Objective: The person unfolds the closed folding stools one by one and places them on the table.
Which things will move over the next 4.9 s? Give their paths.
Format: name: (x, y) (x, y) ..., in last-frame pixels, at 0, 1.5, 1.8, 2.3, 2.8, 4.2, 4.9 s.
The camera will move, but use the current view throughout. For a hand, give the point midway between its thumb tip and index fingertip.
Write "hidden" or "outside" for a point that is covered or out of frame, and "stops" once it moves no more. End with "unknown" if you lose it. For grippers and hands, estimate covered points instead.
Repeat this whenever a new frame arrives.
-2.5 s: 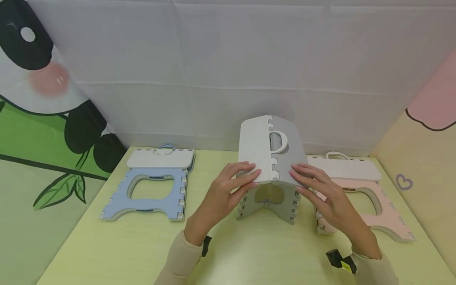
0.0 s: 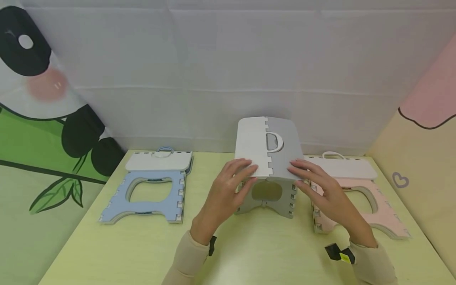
left hand: (250, 175) (286, 191) (298, 198) (312, 208) (319, 213) (323, 215) (327, 217)
right hand: (288, 178) (314, 183) (320, 184) (330, 186) (339, 186) (363, 192) (370, 197)

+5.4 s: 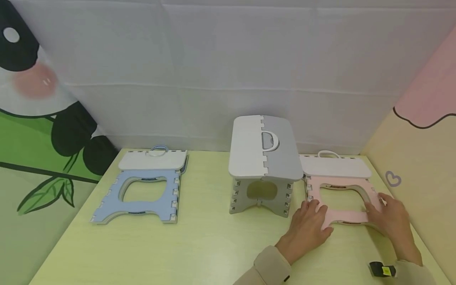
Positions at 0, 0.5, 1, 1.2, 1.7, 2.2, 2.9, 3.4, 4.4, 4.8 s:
pink and white folding stool: (344, 193) (344, 193) (344, 194) (344, 196) (344, 198) (345, 200) (347, 204) (350, 206) (351, 211) (352, 213)
left hand: (320, 219) (317, 220) (316, 218) (316, 217) (313, 218) stops
right hand: (366, 198) (368, 199) (367, 202) (366, 203) (367, 208) (368, 214) (371, 219) (373, 224) (372, 235) (372, 239)

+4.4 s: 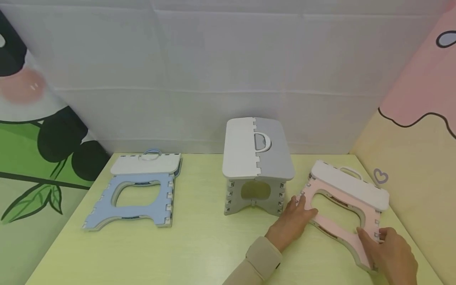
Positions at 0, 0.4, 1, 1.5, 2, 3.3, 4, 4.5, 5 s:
left hand: (303, 214) (302, 217) (303, 215) (303, 212) (303, 213) (334, 231) (350, 254) (353, 257) (349, 255)
right hand: (362, 230) (362, 234) (362, 236) (360, 238) (362, 238) (384, 212) (375, 201) stops

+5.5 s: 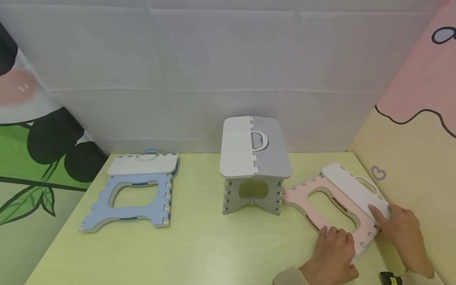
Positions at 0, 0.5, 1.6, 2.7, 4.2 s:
pink and white folding stool: (339, 205) (338, 207) (337, 209) (339, 212) (350, 206)
left hand: (344, 253) (341, 252) (331, 251) (322, 252) (330, 246)
right hand: (374, 206) (377, 212) (377, 207) (376, 203) (395, 192)

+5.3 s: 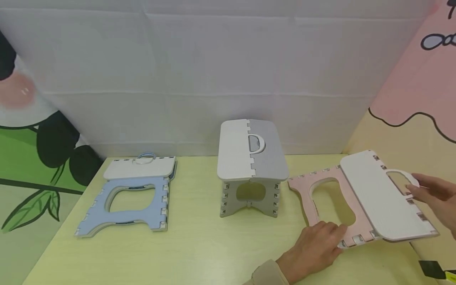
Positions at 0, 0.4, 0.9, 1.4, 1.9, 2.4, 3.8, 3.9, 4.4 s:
pink and white folding stool: (355, 201) (357, 198) (359, 194) (359, 191) (359, 190) (359, 188) (356, 185) stops
left hand: (334, 238) (335, 237) (334, 234) (334, 232) (333, 231) (331, 228) stops
right hand: (400, 180) (405, 173) (405, 167) (400, 160) (395, 155) (389, 152) (377, 147) (375, 147) (370, 147)

